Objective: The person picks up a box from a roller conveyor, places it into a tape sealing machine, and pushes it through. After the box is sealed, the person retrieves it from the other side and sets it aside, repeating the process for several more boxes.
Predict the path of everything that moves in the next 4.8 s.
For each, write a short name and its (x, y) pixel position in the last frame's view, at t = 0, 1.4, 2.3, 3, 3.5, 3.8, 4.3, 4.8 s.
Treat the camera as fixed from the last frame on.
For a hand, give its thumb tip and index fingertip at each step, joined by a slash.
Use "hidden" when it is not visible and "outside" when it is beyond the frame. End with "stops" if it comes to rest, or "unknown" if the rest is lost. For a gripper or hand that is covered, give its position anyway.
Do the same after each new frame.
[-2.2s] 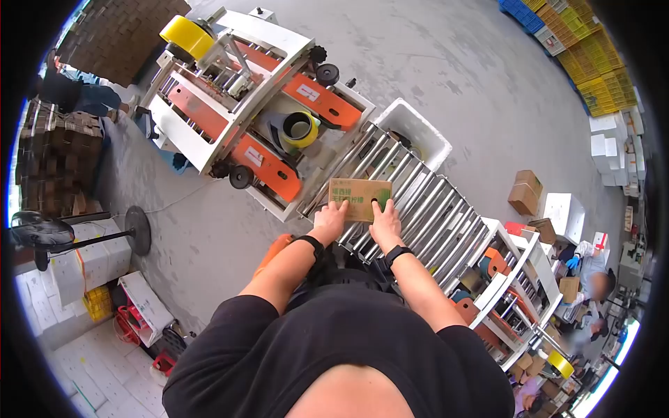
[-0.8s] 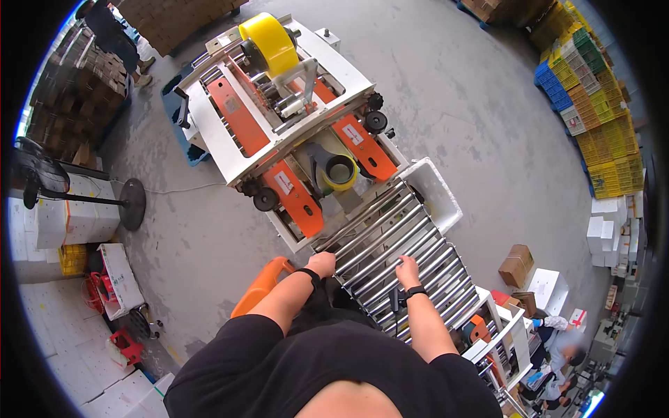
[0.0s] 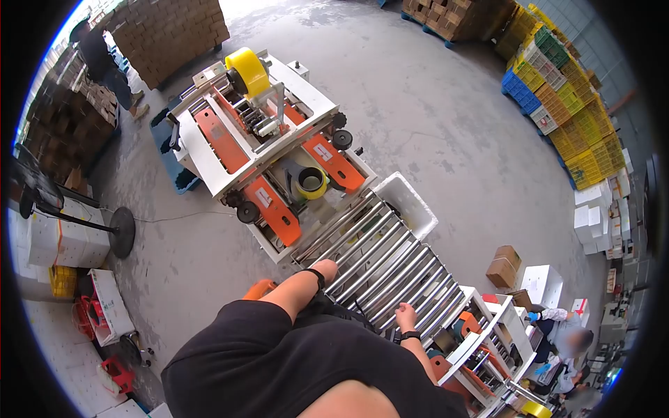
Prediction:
left hand: (327, 277)/(328, 275) (321, 269)/(317, 267) (332, 263)/(335, 265) (341, 258)/(342, 262) (341, 255)/(343, 259) (340, 253)/(342, 256) (377, 250)/(385, 253) (442, 380)/(443, 361)
right hand: (397, 310)/(401, 305) (394, 307)/(395, 304) (394, 326)/(394, 327) (395, 330)/(397, 327) (394, 327)/(397, 325) (397, 327)/(397, 325) (400, 317)/(404, 315) (483, 338)/(500, 334)

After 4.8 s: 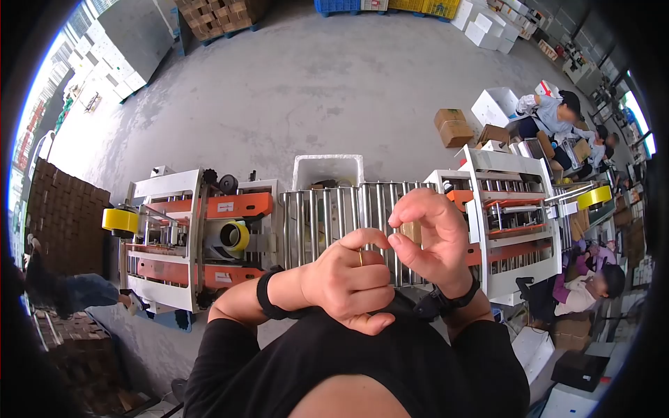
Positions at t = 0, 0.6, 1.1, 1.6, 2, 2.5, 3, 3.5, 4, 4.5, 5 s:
cardboard box with green print: (411, 232) (411, 232) (411, 232) (411, 232) (411, 232) (411, 232) (355, 230) (345, 255) (327, 236) (334, 236) (273, 245)
left hand: (394, 311)/(377, 292) (332, 301)/(339, 303) (306, 248)/(332, 281) (301, 226)/(322, 268) (297, 215)/(317, 260) (299, 206)/(316, 248) (273, 219)/(291, 254) (245, 248)/(250, 243) (313, 254)/(311, 244) (326, 260)/(323, 246) (285, 270)/(275, 258)
right hand: (396, 237)/(405, 219) (392, 251)/(405, 236) (383, 257)/(392, 245) (377, 250)/(381, 244) (374, 249)/(377, 238) (362, 245)/(355, 239) (361, 240)/(347, 205) (361, 249)/(339, 232) (356, 252)/(348, 232) (347, 251)/(342, 228) (295, 251)/(277, 233)

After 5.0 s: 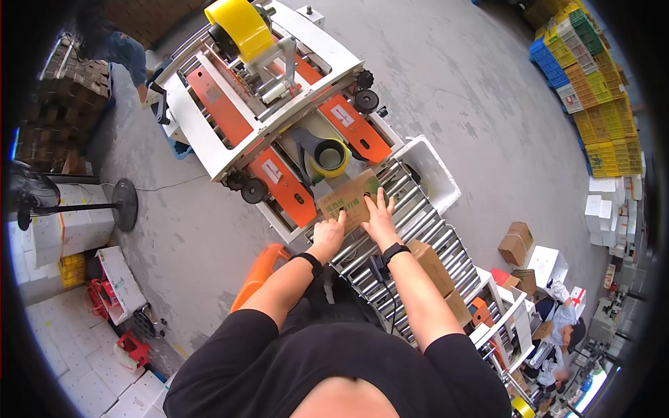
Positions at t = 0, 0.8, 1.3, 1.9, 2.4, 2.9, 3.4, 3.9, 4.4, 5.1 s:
cardboard box with green print: (430, 266) (416, 256) (385, 252) (389, 249) (378, 235) (340, 182) hidden hidden hidden hidden
cardboard box with green print: (456, 308) (456, 308) (456, 308) (456, 308) (456, 308) (456, 308) (450, 311) (435, 304) (404, 258) (403, 251)
left hand: (339, 231)/(342, 213) (334, 256)/(337, 252) (354, 262)/(361, 250) (367, 264)/(371, 252) (361, 256)/(361, 243) (342, 227)/(338, 209) (324, 261)/(324, 257) (327, 265)/(325, 259) (344, 256)/(341, 252) (374, 257)/(376, 249)
right hand: (364, 227)/(368, 198) (401, 272)/(410, 235) (411, 247)/(409, 241) (392, 273)/(401, 254) (384, 258)/(393, 238) (365, 199)/(365, 180) (425, 297)/(456, 280) (404, 297)/(426, 265) (401, 254)/(407, 235) (396, 268)/(407, 247)

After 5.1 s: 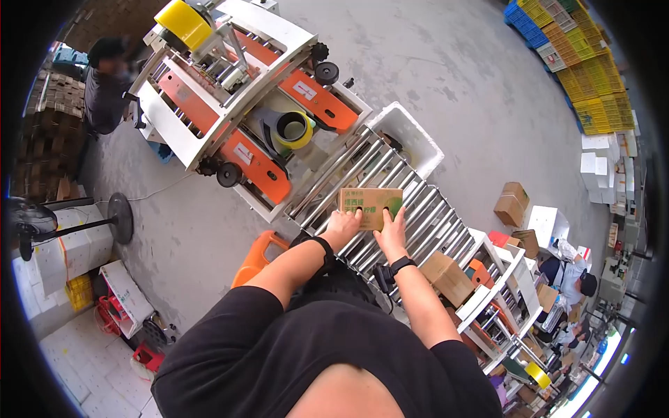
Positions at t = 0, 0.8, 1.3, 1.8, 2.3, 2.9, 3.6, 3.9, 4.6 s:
cardboard box with green print: (371, 208) (300, 147) (215, 81) (151, 37) (151, 37) hidden hidden hidden hidden
cardboard box with green print: (447, 278) (447, 278) (447, 278) (445, 276) (393, 253) (351, 222) (350, 215) (331, 180) hidden
left hand: (353, 223)/(354, 216) (316, 200)/(313, 184) (309, 231)/(308, 226) (313, 238)/(311, 231) (299, 240)/(297, 234) (313, 235)/(320, 223) (337, 238)/(337, 226) (323, 207)/(322, 198) (297, 232)/(296, 226)
right hand: (378, 234)/(386, 210) (349, 169)/(341, 149) (401, 265)/(410, 245) (423, 289)/(448, 253) (378, 262)/(390, 224) (383, 222)/(380, 208) (365, 239)/(369, 217) (352, 203)/(351, 179) (378, 236)/(376, 225)

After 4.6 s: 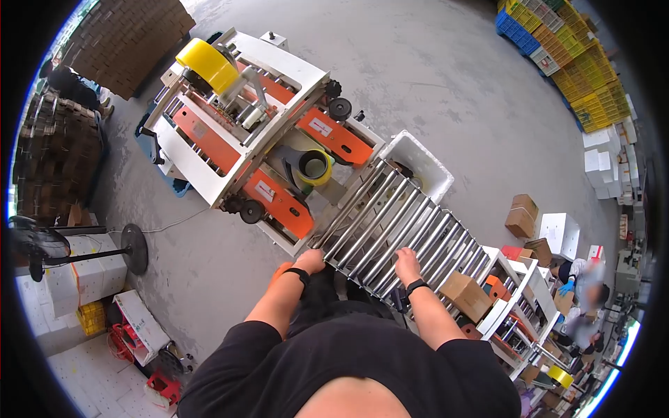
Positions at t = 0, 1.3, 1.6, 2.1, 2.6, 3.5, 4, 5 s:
cardboard box with green print: (465, 296) (379, 247) (375, 227) (373, 225) (349, 201) (169, 70) (169, 70) hidden
left hand: (321, 264)/(319, 258) (331, 270)/(327, 261) (349, 258)/(355, 240) (354, 246)/(358, 229) (350, 237)/(341, 218) (319, 264)/(319, 263) (331, 267)/(330, 261) (342, 263)/(341, 258)
right hand: (399, 262)/(396, 252) (373, 256)/(373, 231) (399, 258)/(394, 234) (389, 242)/(388, 225) (357, 228)/(353, 208) (409, 307)/(411, 303) (404, 286)/(408, 276) (432, 293)/(435, 286)

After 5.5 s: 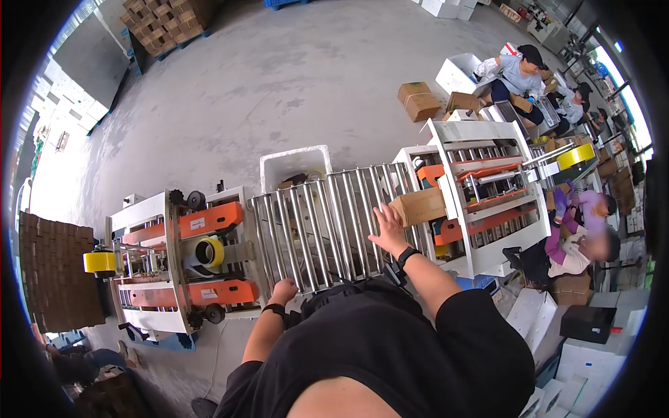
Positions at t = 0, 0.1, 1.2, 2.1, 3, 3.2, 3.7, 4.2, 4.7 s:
cardboard box with green print: (420, 207) (419, 205) (260, 275) (210, 261) hidden hidden hidden hidden hidden
cardboard box with green print: hidden hidden hidden hidden (408, 211) (406, 210) (376, 215) (295, 258) (274, 254)
left hand: (296, 288)/(294, 286) (295, 289)/(294, 286) (292, 289)/(286, 280) (266, 270)/(251, 265) (275, 306)/(274, 301) (275, 307)/(274, 302) (281, 309)/(279, 304) (283, 303)/(280, 297) (282, 280)/(276, 264)
right hand: (374, 236)/(377, 210) (380, 234)/(383, 200) (318, 263)/(303, 256) (259, 238)/(249, 238) (370, 230)/(366, 212) (406, 234)/(402, 199) (375, 226)/(359, 195) (300, 277)/(279, 278) (307, 250)/(296, 240)

